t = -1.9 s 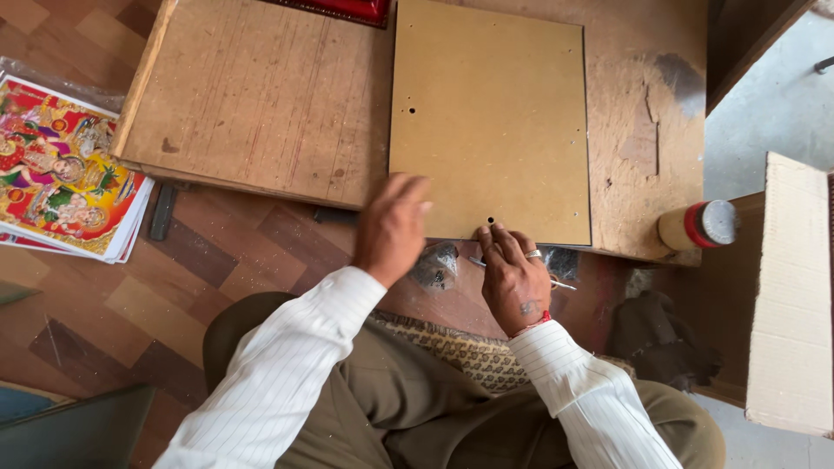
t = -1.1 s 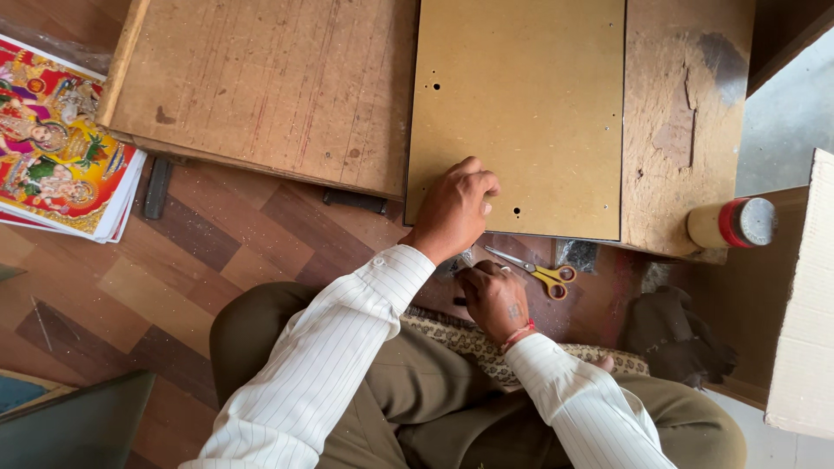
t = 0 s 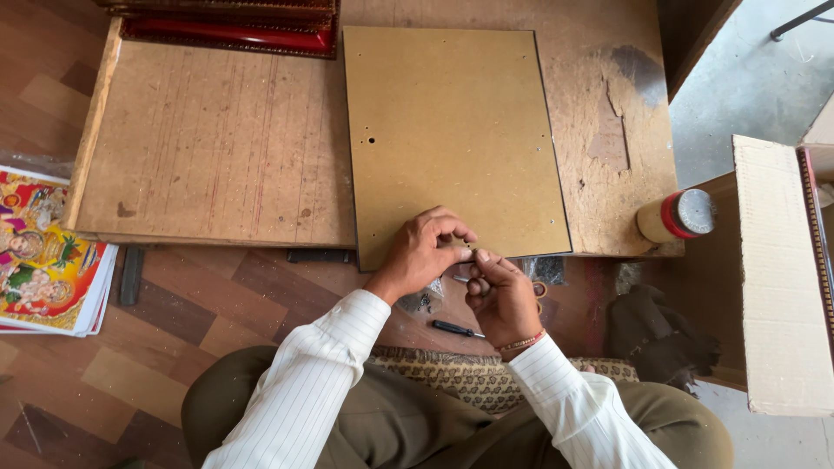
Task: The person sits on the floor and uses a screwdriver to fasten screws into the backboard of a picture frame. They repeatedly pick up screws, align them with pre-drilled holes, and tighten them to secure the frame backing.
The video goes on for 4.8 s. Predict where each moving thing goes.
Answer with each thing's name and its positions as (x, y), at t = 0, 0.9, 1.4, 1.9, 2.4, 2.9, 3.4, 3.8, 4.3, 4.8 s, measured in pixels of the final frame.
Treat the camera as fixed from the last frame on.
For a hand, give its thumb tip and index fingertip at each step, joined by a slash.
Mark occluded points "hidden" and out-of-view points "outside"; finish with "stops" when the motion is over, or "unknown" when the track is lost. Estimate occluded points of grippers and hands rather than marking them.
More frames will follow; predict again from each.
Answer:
black-handled screwdriver: (459, 330) (459, 330) (459, 330) (451, 329) (450, 327) (544, 239) (499, 251) (488, 248) stops
small dark screw: (472, 251) hidden hidden hidden hidden (459, 236) (464, 241) stops
right hand: (486, 253)/(480, 257) (449, 339)/(446, 323) (452, 337)/(443, 322) (448, 335)/(441, 322) (448, 334)/(444, 324) (544, 241)/(570, 198) (507, 248)/(528, 221) (502, 247)/(521, 221) (499, 243)/(518, 219) (493, 242)/(508, 207)

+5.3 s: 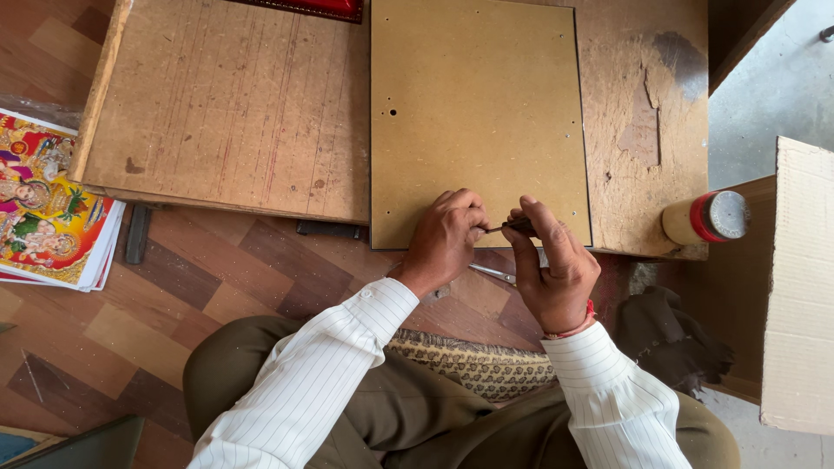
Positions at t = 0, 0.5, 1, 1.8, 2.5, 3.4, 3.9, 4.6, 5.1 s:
left hand: (480, 232)/(484, 230) (483, 231)/(489, 226) (501, 227)/(497, 220) stops

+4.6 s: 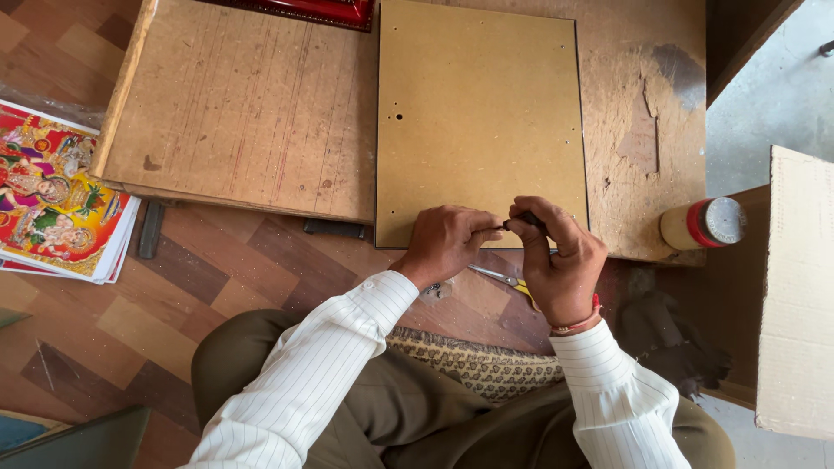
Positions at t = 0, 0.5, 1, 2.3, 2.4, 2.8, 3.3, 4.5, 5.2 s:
picture frame with tan backboard: (481, 125) (481, 125) (481, 125) (481, 125) (481, 125) (481, 125) (481, 125) (424, 158) (423, 135)
black-handled screwdriver: (519, 220) (516, 220) (523, 218) (528, 223) (529, 223) (549, 239) (456, 320) (491, 332) (491, 332)
left hand: (503, 234)/(495, 226) (501, 233)/(494, 227) (502, 233)/(498, 224) (503, 233)/(502, 226) (502, 232)/(501, 226) (486, 221)/(497, 207) (479, 219)/(478, 215) (417, 236)/(424, 240) (448, 220)/(450, 226)
right hand: (520, 217)/(521, 203) (519, 216)/(519, 196) (515, 218)/(528, 198) (508, 220)/(531, 220) (507, 219)/(531, 221) (527, 241)/(537, 232) (471, 321)/(461, 316) (519, 224)/(536, 203) (528, 234)/(526, 235)

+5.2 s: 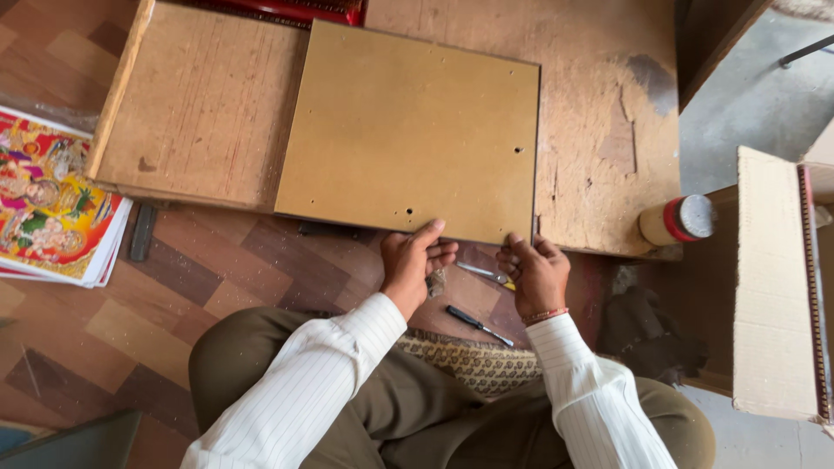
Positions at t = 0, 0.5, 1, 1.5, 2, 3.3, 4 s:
picture frame with tan backboard: (416, 138) (415, 131) (414, 136) (414, 133) (414, 135) outside (419, 156)
left hand: (440, 221)/(441, 226) (441, 222)/(444, 230) (446, 227)/(447, 234) (479, 257)/(470, 262) (414, 226)/(427, 188) outside (420, 236)/(428, 224)
right hand: (516, 234)/(515, 235) (441, 292)/(439, 287) (431, 297)/(432, 292) (453, 302)/(456, 295) (584, 228)/(580, 225) (585, 214)/(580, 210) (546, 222)/(543, 218)

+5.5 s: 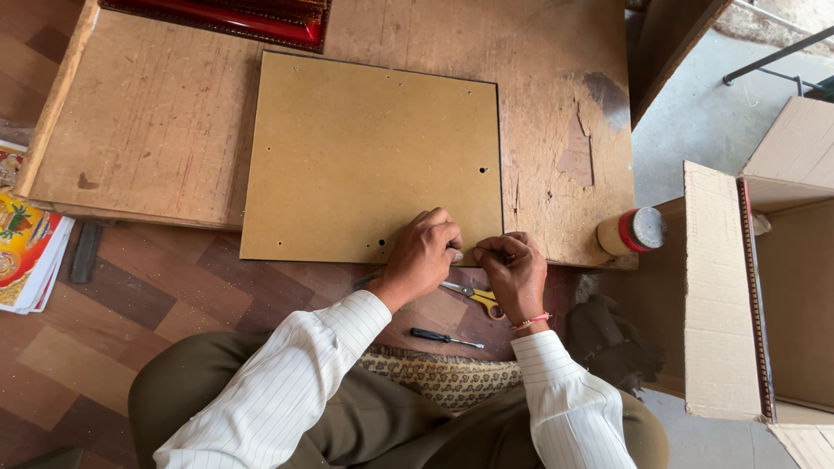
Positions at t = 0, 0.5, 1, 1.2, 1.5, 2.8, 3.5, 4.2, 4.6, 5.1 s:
black-handled screwdriver: (446, 339) (446, 339) (446, 339) (446, 339) (446, 339) (418, 334) (553, 234) (506, 220) stops
small dark screw: (474, 251) (475, 251) hidden hidden hidden (470, 251) (469, 236) stops
left hand: (457, 252)/(451, 250) (457, 254)/(451, 249) (453, 253)/(449, 248) (453, 253)/(448, 246) (451, 254)/(447, 244) (465, 254)/(455, 242) (459, 239)/(458, 238) (464, 234)/(466, 233) stops
right hand: (479, 253)/(484, 246) (480, 251)/(481, 242) (477, 255)/(477, 249) (475, 256)/(474, 249) (474, 251)/(473, 247) (432, 342)/(427, 327) (552, 235)/(579, 198) (503, 224)/(518, 186) (505, 222)/(524, 185) (500, 221)/(518, 190)

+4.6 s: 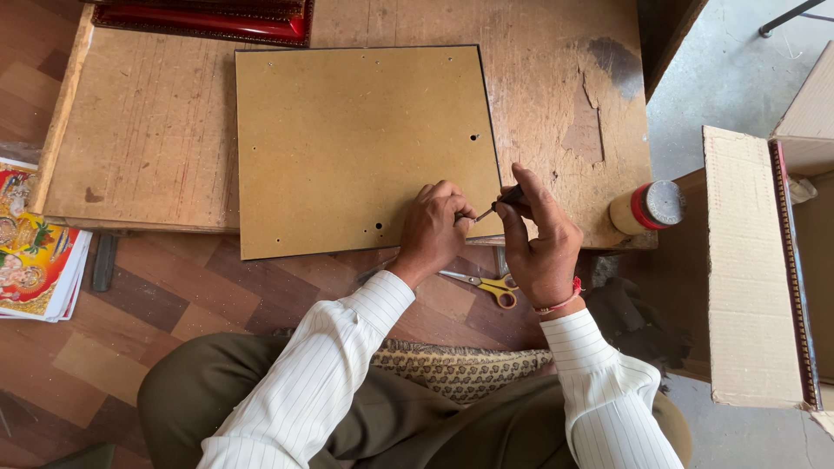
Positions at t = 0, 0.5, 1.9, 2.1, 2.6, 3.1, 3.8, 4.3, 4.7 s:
left hand: (469, 219)/(470, 219) (470, 221)/(472, 218) (482, 221)/(480, 214) (484, 221)/(482, 214) stops
right hand: (503, 206)/(519, 165) (498, 204)/(514, 170) (496, 202)/(511, 177) (497, 201)/(511, 176) (490, 203)/(516, 188) (484, 204)/(508, 196) (484, 203)/(501, 196) (500, 200)/(500, 184) (492, 201)/(508, 171)

